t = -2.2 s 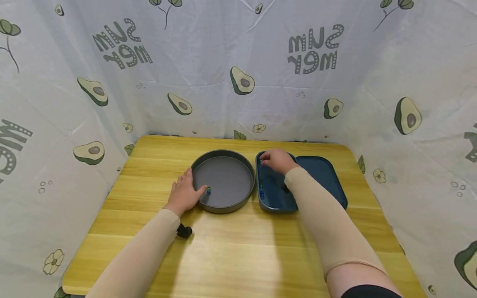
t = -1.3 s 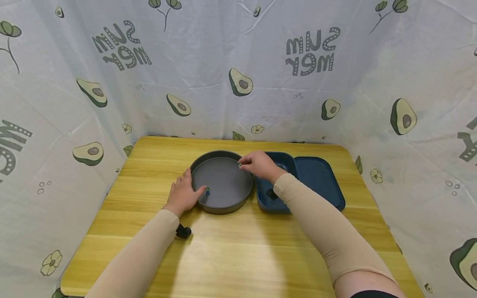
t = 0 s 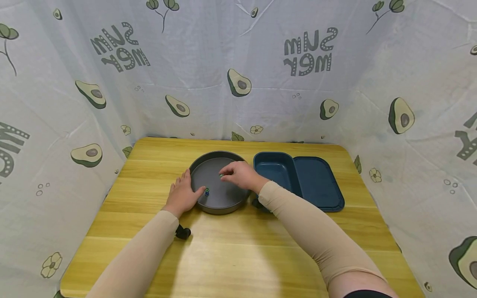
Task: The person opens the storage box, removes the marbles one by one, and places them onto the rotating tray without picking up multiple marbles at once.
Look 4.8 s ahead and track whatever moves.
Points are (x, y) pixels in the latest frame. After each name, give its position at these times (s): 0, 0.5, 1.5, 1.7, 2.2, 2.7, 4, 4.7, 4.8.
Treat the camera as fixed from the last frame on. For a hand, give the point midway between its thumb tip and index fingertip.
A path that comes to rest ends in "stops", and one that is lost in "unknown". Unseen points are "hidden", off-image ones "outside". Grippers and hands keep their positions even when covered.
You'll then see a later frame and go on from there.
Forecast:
green glass marble: (221, 177) (220, 177) (219, 177) (195, 178) stops
right hand: (228, 178) (227, 179) (226, 179) (227, 178) (246, 169) (266, 182) (277, 202) (282, 207) (282, 207)

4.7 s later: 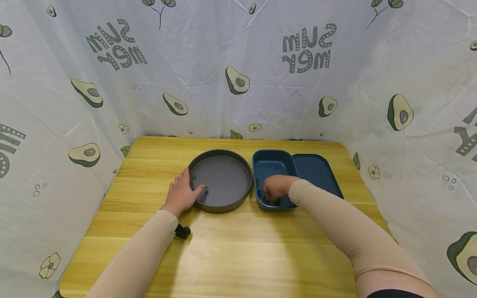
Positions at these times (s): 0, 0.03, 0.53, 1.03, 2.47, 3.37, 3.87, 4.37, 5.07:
dark blue glass marble: hidden hidden hidden (258, 184) (237, 181) (234, 191) stops
right hand: (281, 205) (281, 205) (279, 199) (268, 186) (245, 183) (248, 180) (271, 189) (277, 201) (276, 204)

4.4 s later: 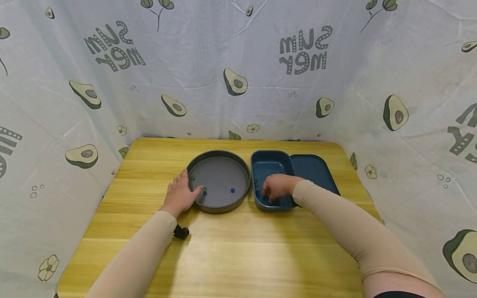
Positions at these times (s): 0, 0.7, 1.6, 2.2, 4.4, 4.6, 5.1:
right hand: (275, 201) (274, 204) (273, 198) (273, 199) (248, 180) stops

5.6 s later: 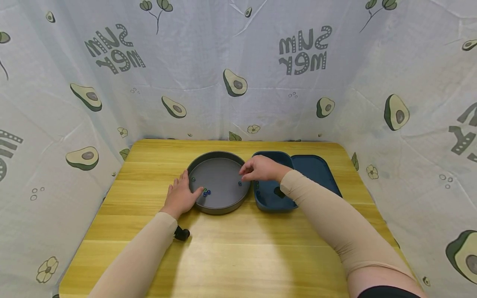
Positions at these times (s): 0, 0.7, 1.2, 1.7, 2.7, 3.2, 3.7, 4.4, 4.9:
yellow-green glass marble: hidden hidden hidden hidden (258, 183) (251, 180) (245, 179) (235, 178) (231, 178)
right hand: (251, 179) (274, 202) (275, 205) (276, 205) (268, 185) (260, 181) (253, 180) (244, 180) (239, 180)

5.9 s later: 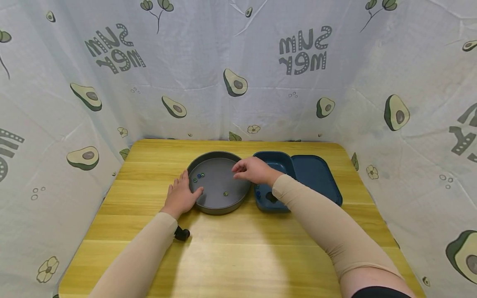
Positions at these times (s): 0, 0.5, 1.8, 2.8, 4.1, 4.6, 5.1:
blue glass marble: hidden hidden hidden hidden (239, 175) (228, 175) (226, 176)
right hand: (242, 176) (263, 181) (270, 199) (270, 203) (251, 177) (238, 178) (236, 178)

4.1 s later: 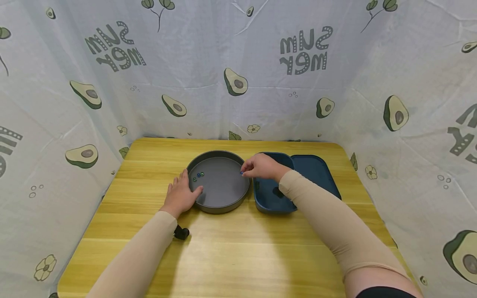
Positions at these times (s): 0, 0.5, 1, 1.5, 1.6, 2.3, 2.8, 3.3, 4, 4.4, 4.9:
blue glass marble: (243, 174) (232, 174) (230, 174) (229, 174) (229, 174) (215, 191) stops
right hand: (251, 176) (239, 177) (236, 178) (236, 178) (236, 177) (255, 178) (272, 195) (280, 207) (274, 201) (271, 202) (270, 198)

